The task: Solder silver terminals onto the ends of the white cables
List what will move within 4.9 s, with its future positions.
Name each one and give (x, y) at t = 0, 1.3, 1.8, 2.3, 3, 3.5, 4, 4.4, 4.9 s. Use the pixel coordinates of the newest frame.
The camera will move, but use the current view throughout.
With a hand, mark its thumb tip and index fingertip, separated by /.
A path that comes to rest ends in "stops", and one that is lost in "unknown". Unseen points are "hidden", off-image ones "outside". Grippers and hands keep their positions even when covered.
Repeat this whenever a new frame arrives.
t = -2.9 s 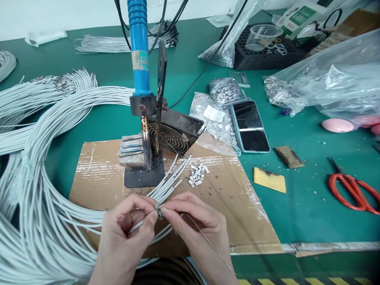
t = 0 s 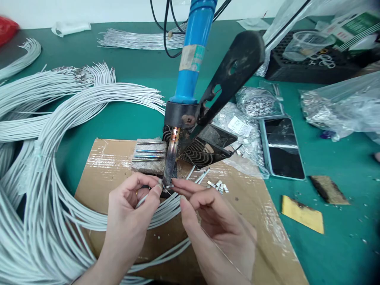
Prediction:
right hand: (181, 197)/(186, 215) (180, 196)/(184, 214) (179, 197)/(183, 212) (179, 197)/(183, 213) stops

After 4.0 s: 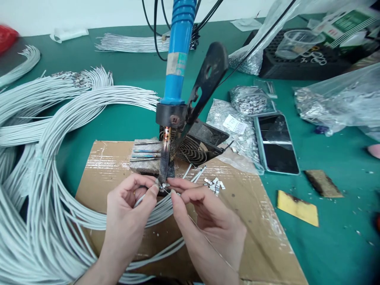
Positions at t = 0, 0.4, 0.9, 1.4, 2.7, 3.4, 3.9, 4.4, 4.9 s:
white cable with terminal end: (140, 201) (139, 201) (140, 201) (140, 202) (140, 202) (141, 203) (140, 202) (143, 203) (160, 232)
thin solder wire: (204, 236) (204, 238) (202, 237) (203, 238) (200, 236) (200, 237) (197, 236) (205, 239) (213, 273)
left hand: (160, 185)/(157, 189) (161, 187)/(157, 189) (162, 187)/(157, 190) (161, 186)/(158, 190) (164, 188)/(157, 191) (160, 185)/(157, 190) (161, 187)/(156, 190) (161, 190)/(157, 197) (164, 231)/(159, 228)
right hand: (174, 194)/(176, 209) (172, 194)/(175, 206) (173, 197)/(176, 209) (172, 195)/(175, 208) (173, 194)/(172, 207) (172, 193)/(171, 204) (171, 194)/(169, 203) (181, 194)/(181, 198) (175, 214)/(176, 234)

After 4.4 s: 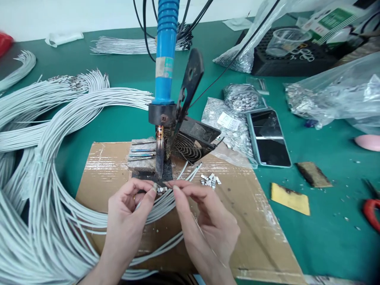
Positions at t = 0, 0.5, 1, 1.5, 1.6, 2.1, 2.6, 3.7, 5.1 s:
white cable with terminal end: (141, 200) (158, 228) (162, 240) (162, 239) (162, 239) (173, 275) (146, 283) outside (129, 203)
thin solder wire: (201, 231) (210, 263) (216, 272) (214, 266) (214, 266) (261, 240) (284, 241) (313, 225) (199, 218)
yellow sponge pad: (290, 199) (290, 199) (290, 199) (290, 199) (290, 199) (290, 199) (290, 199) (290, 199) (163, 194)
left hand: (159, 187)/(155, 194) (162, 227)/(158, 224) (170, 246)/(160, 235) (171, 244)/(161, 234) (171, 243)/(161, 234) (165, 262)/(173, 273) (127, 274)/(138, 283) outside (148, 193)/(153, 191)
right hand: (177, 190)/(178, 194) (173, 209)/(174, 229) (174, 217)/(174, 238) (174, 217)/(174, 236) (174, 217)/(173, 234) (277, 217)/(218, 211) (293, 227)/(242, 224) (319, 217)/(300, 215) (172, 200)/(169, 197)

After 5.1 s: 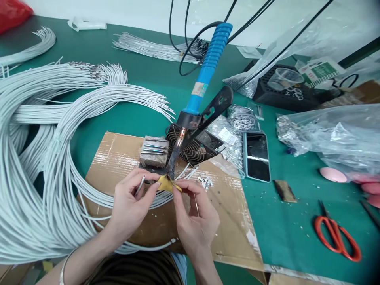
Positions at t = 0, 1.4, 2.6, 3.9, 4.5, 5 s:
white cable with terminal end: (140, 186) (154, 211) (154, 231) (161, 232) (155, 238) (161, 238)
thin solder wire: (197, 206) hidden (214, 255) (218, 262) (220, 271) (217, 271)
yellow sponge pad: (167, 184) (266, 210) stops
left hand: (157, 181)/(161, 180) (165, 207)/(159, 215) (167, 230)/(166, 240) (168, 227)/(164, 241) (169, 234)/(164, 245) (164, 234)/(165, 246)

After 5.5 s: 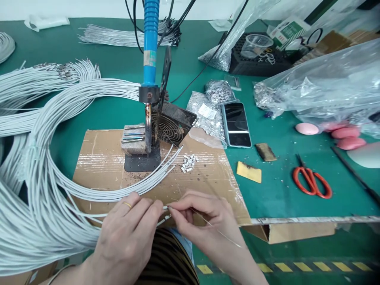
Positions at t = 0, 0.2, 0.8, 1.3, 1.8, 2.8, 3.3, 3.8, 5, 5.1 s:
white cable with terminal end: (159, 209) (156, 203) (143, 201) (138, 221) (135, 230) (141, 230) (136, 222) (138, 222) (131, 218) (134, 217)
thin solder wire: (215, 228) (199, 220) hidden hidden (198, 257) (188, 257) (189, 252) (190, 247) (201, 190) (203, 188)
red-handled scissors: (309, 179) (309, 179) (306, 175) (248, 208) (168, 252) (165, 250) (184, 238) (165, 241) (213, 220) (216, 217)
left hand: (152, 211)/(165, 209) (164, 195)/(158, 217) (151, 195)/(153, 203) (142, 213)/(148, 225) (139, 223)/(144, 237) (147, 223)/(148, 236) (141, 214)/(145, 227) (141, 211)/(147, 227) (139, 210)/(142, 222) (138, 209)/(142, 223)
right hand: (171, 207)/(168, 219) (167, 199)/(165, 209) (321, 161)/(324, 162) (226, 198)/(233, 208) (165, 224)/(187, 248) (162, 221)/(173, 247) (173, 205)/(188, 232) (167, 218)/(180, 241) (197, 196)/(201, 228) (200, 191)/(205, 220)

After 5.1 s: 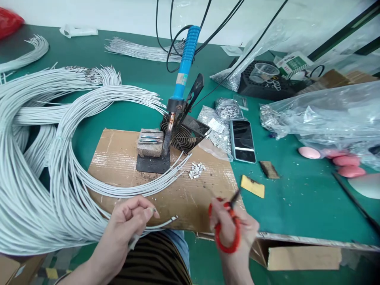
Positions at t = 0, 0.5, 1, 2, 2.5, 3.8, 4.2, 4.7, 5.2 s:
thin solder wire: (211, 194) (196, 245) (196, 244) (203, 246) (207, 247) (209, 240) (206, 245) stops
red-handled scissors: (226, 219) (179, 233) (180, 231) (217, 223) (187, 240) (186, 227) (181, 233) (181, 236) (181, 236)
right hand: (208, 196)/(212, 224) (175, 216)/(187, 238) (176, 211)/(186, 236) (202, 202)/(202, 230) (170, 222)/(189, 239) (175, 212)/(194, 229) (176, 223)/(190, 233) stops

